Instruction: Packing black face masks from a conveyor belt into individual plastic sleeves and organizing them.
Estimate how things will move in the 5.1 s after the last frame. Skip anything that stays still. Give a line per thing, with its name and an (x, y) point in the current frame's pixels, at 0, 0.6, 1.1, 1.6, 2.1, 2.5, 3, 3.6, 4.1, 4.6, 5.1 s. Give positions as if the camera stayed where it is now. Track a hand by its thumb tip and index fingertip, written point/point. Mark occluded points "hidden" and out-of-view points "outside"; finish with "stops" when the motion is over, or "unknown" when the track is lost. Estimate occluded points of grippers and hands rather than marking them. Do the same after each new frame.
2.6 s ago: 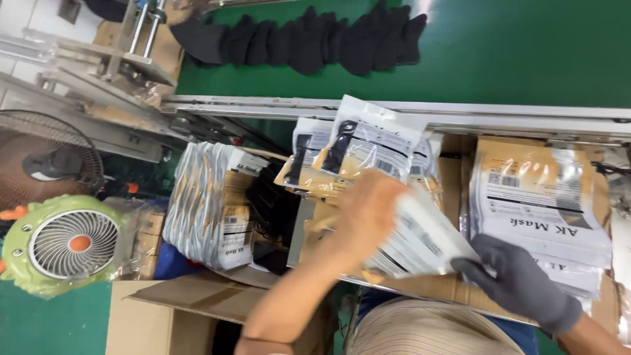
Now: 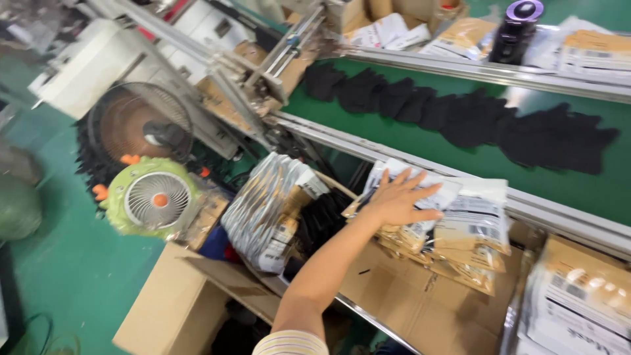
AK Mask plastic pouch: (404, 209) (420, 220) stops
bunch of black masks: (483, 123) (483, 123) (523, 158) (551, 163) (536, 165) (526, 164) (605, 206) (572, 316) (592, 318) (589, 338) outside
AK Mask plastic pouch: (587, 306) (587, 306) (587, 306) (587, 306) (587, 306) (587, 306) (587, 306) (587, 306) (587, 306) (591, 341) outside
left hand: (438, 221)/(439, 187) (402, 167)/(398, 143) (393, 133)/(400, 113) (441, 150)/(461, 123) (454, 154)/(472, 131) (525, 188)/(548, 152) (611, 234)/(624, 183) (551, 350)/(600, 270) (563, 340)/(603, 276) outside (577, 338)/(594, 336)

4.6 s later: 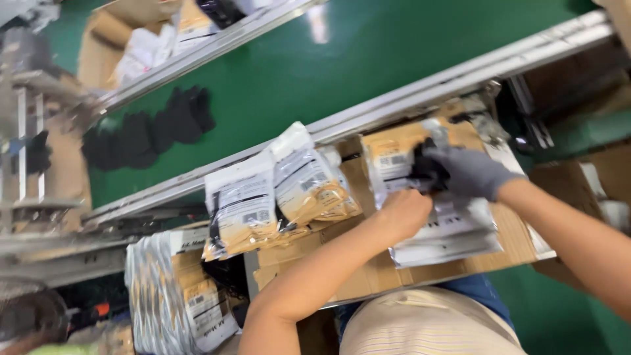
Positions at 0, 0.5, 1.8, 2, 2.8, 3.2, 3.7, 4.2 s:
AK Mask plastic pouch: (242, 208) (242, 208) (242, 208) (242, 208) (242, 208) (274, 197) hidden hidden
stack of filled mask pouches: (281, 197) (281, 197) (281, 197) (281, 197) (302, 198) (313, 195) (342, 160) outside
bunch of black masks: (430, 166) (447, 208) hidden hidden hidden hidden hidden hidden
AK Mask plastic pouch: (409, 182) (484, 160) (381, 258) (375, 274) (292, 132) (323, 157) (378, 142) hidden
left hand: (418, 210)/(418, 209) (414, 180)/(420, 169) (416, 231)/(428, 224) (431, 227)/(424, 220) (250, 183)/(211, 184) (271, 208)/(275, 210) unknown
right hand: (439, 190)/(428, 159) (451, 218)/(444, 197) (444, 240)/(446, 202) (436, 237)/(429, 221) (334, 127)/(333, 131) (337, 167)/(342, 159) (342, 176)/(330, 151) outside

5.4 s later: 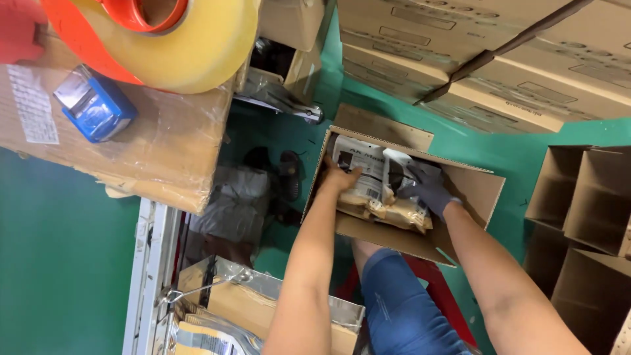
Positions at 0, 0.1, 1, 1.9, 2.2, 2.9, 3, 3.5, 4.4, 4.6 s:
stack of filled mask pouches: (383, 185) (384, 186) (368, 190) (381, 166) (405, 168) hidden hidden hidden hidden hidden
bunch of black masks: (62, 332) (62, 332) (62, 332) (62, 332) (62, 332) (62, 332) outside outside outside outside
left hand: (361, 169)/(325, 152) (364, 169)/(326, 152) (392, 217)/(371, 179) (393, 253)/(378, 211) (374, 338)/(361, 286) outside outside outside outside outside
right hand: (398, 197)/(409, 165) (401, 194)/(409, 164) (367, 183)/(351, 164) (392, 217)/(369, 197) (408, 201)/(397, 183) (74, 319)/(78, 279) (42, 330)/(49, 289) outside outside outside

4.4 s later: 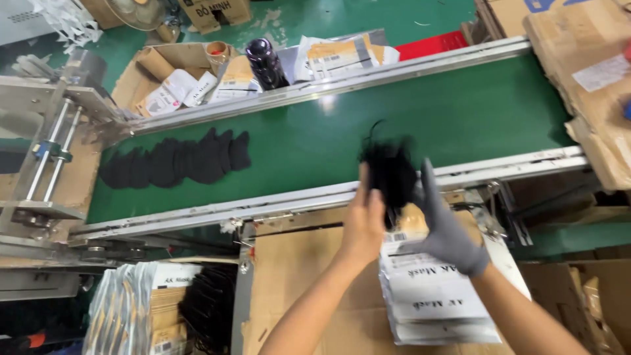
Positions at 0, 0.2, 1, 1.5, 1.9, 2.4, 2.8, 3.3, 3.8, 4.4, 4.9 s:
bunch of black masks: (390, 176) (420, 195) (438, 223) (458, 224) (474, 286) (525, 266) (465, 273) (408, 279) (466, 242) hidden hidden
AK Mask plastic pouch: (426, 256) (426, 256) (426, 256) (425, 234) (416, 229) (432, 239) (395, 320) (411, 316) (415, 257) (356, 329) (380, 330)
left hand: (387, 197)/(375, 165) (402, 224)/(382, 180) (425, 246)/(422, 189) (429, 276)/(435, 268) (437, 260)/(437, 249) (474, 278)/(470, 259) (461, 309)/(451, 273) (444, 312)/(445, 300) (376, 312)/(370, 306) (380, 344)/(377, 321) (366, 305)/(358, 304)
right hand: (394, 223)/(414, 167) (426, 236)/(443, 188) (448, 243)/(443, 207) (469, 241)/(461, 206) (487, 289)/(478, 260) (490, 305)/(484, 272) unknown

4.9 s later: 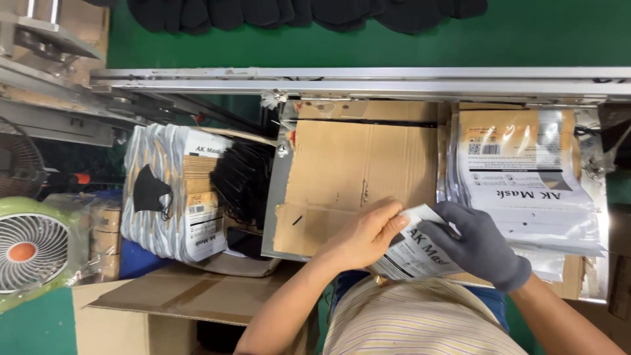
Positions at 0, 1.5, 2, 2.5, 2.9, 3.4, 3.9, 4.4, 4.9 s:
AK Mask plastic pouch: (416, 247) (421, 206) (445, 210) (443, 213) (441, 207) (411, 218) (411, 230) (353, 168) (334, 148)
left hand: (409, 221)/(398, 219) (385, 198)/(378, 199) (393, 212)/(392, 197) (398, 214)/(401, 200) (407, 212)/(408, 200) (407, 213)/(398, 203) (411, 206)/(406, 202) (318, 146)/(308, 141) (342, 71)/(325, 29)
right hand: (423, 232)/(428, 221) (416, 229)/(428, 189) (441, 227)/(432, 217) (424, 231)/(432, 226) (425, 226)/(433, 222) (416, 224)/(429, 222) (417, 218)/(420, 206) (508, 222)/(521, 218) unknown

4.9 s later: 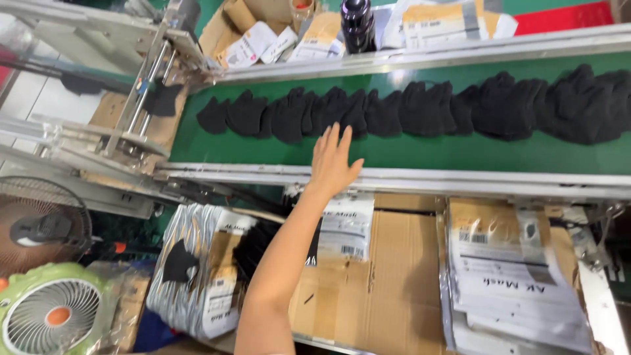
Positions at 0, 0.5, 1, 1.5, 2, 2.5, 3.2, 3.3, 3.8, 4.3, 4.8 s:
bunch of black masks: (473, 108) (497, 107) (479, 105) (490, 104) (460, 111) (494, 156) (494, 221) (492, 224) (496, 231) (503, 245) (505, 239)
left hand: (358, 159)/(345, 129) (358, 127)/(360, 104) (384, 125)/(388, 99) (437, 121)/(442, 99) (451, 125)/(453, 105) (495, 162)/(486, 151) (483, 247)/(463, 171) (482, 257)/(473, 178) (474, 265)/(478, 182) (482, 261)/(496, 193) (486, 302)/(487, 297)

